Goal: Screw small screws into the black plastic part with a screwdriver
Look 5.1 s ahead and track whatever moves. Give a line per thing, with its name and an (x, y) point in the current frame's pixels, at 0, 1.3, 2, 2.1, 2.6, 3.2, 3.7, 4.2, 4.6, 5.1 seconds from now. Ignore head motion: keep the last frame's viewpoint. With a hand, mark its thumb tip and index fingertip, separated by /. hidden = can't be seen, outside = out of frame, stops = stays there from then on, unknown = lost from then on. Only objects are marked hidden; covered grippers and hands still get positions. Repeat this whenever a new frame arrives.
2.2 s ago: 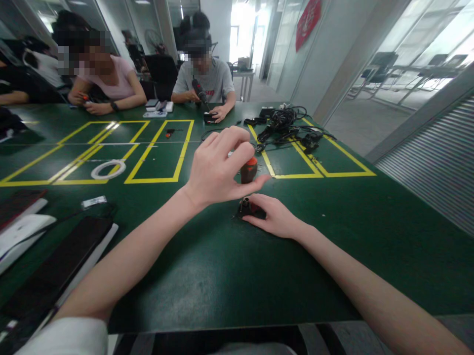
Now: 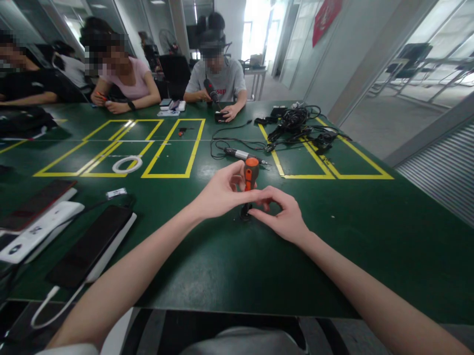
orange and black screwdriver: (250, 181) (273, 185) (289, 196) (284, 197) (274, 186) (278, 189) (278, 184) (280, 189) (278, 182) (276, 184)
black plastic part: (250, 208) (238, 212) stops
left hand: (268, 196)/(252, 184) (245, 222)/(240, 214) (242, 226)/(242, 218) (242, 224)/(240, 218) (243, 222)/(237, 219) (243, 221)/(238, 214) (244, 222)/(237, 218) (243, 222)/(237, 218) (240, 222)/(239, 216) (237, 227)/(246, 207)
right hand: (248, 210)/(255, 206) (250, 205)/(251, 202) (253, 206)/(258, 216) (251, 209)/(257, 213) (256, 204)/(257, 202) (253, 203)/(259, 209) (258, 201)/(261, 202) (258, 200)/(260, 201) (260, 200)/(258, 195) (262, 199)/(256, 192)

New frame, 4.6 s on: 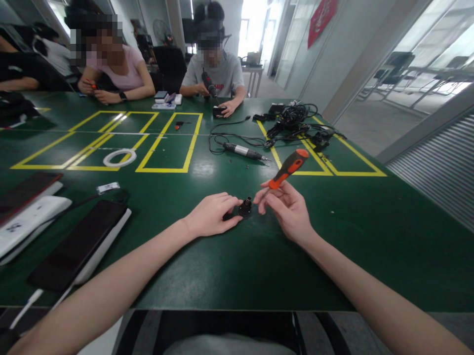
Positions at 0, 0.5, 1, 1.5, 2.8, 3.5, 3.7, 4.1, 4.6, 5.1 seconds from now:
orange and black screwdriver: (282, 176) (280, 178) (279, 179) (283, 177) (281, 186) (277, 181) stops
left hand: (240, 218)/(239, 212) (238, 223)/(246, 203) (227, 225)/(228, 221) (240, 225)/(241, 225) (246, 220)/(243, 209) (243, 216)/(244, 209) (241, 215)/(243, 213) (243, 220)/(245, 210) stops
right hand: (264, 194)/(261, 190) (266, 193)/(259, 187) (266, 193)/(259, 196) (267, 193)/(258, 193) (258, 199)/(264, 204) (263, 195)/(260, 198) (263, 197)/(263, 196) (265, 196)/(260, 191) stops

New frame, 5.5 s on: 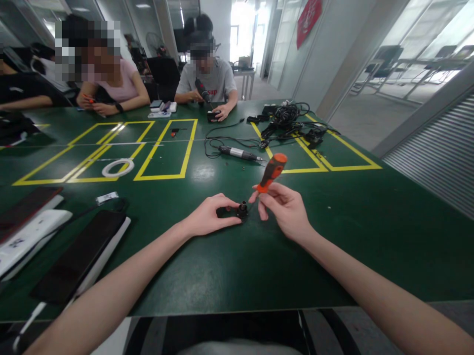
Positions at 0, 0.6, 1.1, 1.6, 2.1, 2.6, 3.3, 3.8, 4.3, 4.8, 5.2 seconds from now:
orange and black screwdriver: (267, 179) (270, 180) (269, 179) (271, 177) (271, 178) (271, 176) (272, 186) (274, 180) (274, 182) (278, 183) (274, 176)
right hand: (258, 193)/(252, 194) (259, 194)/(252, 190) (258, 194)/(254, 196) (260, 195)/(254, 190) (259, 194)/(257, 190) (260, 193)/(254, 186) (255, 200)/(258, 201) (256, 198)/(260, 198) (256, 199)/(260, 200) (256, 197)/(259, 199) (259, 195)/(252, 191)

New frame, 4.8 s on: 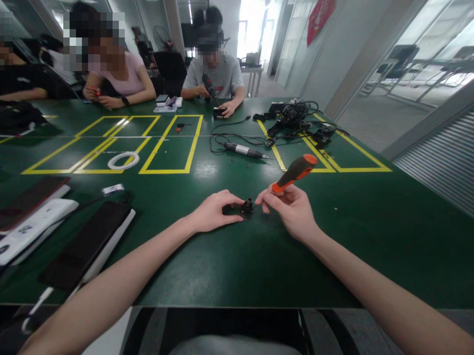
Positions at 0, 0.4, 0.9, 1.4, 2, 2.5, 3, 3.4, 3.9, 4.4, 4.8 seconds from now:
orange and black screwdriver: (286, 180) (281, 173) (280, 175) (282, 180) (291, 181) (280, 180) (276, 180) (275, 184) (278, 176) (280, 175) (283, 177)
left hand: (243, 221)/(248, 208) (236, 219)/(244, 202) (241, 222)/(236, 222) (240, 219)/(237, 222) (237, 220)/(236, 218) (238, 216)/(235, 218) (237, 221)/(235, 221) stops
right hand: (262, 194)/(265, 197) (266, 192)/(258, 188) (265, 193)/(257, 195) (260, 197)/(264, 198) (261, 195)/(266, 197) (256, 199)/(262, 194) (261, 197)/(259, 199) (260, 201)/(259, 204) (264, 194)/(256, 199) stops

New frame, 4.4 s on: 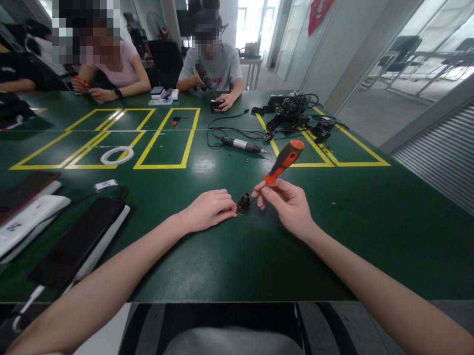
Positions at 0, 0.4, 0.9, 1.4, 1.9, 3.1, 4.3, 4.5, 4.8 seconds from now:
left hand: (238, 214)/(233, 216) (235, 217)/(232, 217) (234, 215)/(233, 216) (234, 214)/(232, 217) (231, 213)/(230, 217) (244, 212)/(245, 205) (243, 219)/(248, 196) (244, 218)/(247, 200) (243, 215)/(246, 204)

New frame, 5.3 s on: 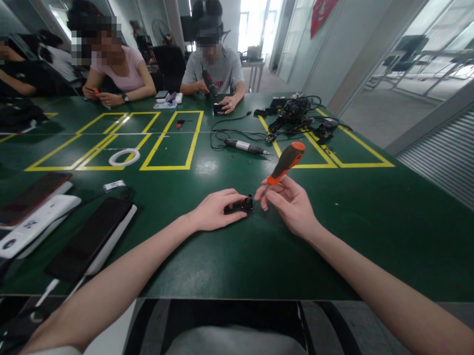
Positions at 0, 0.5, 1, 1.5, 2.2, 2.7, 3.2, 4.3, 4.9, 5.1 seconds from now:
left hand: (246, 216)/(248, 205) (245, 215)/(247, 205) (245, 215)/(247, 205) (245, 215)/(248, 206) (241, 215)/(248, 195) (243, 213)/(246, 204) stops
right hand: (264, 190)/(262, 188) (261, 192)/(261, 192) (262, 192)/(263, 192) (258, 197)/(261, 199) (265, 191)/(256, 194) (266, 190)/(257, 189) (266, 189)/(259, 189) (260, 191)/(262, 197) (267, 188)/(257, 191) (263, 191)/(264, 193)

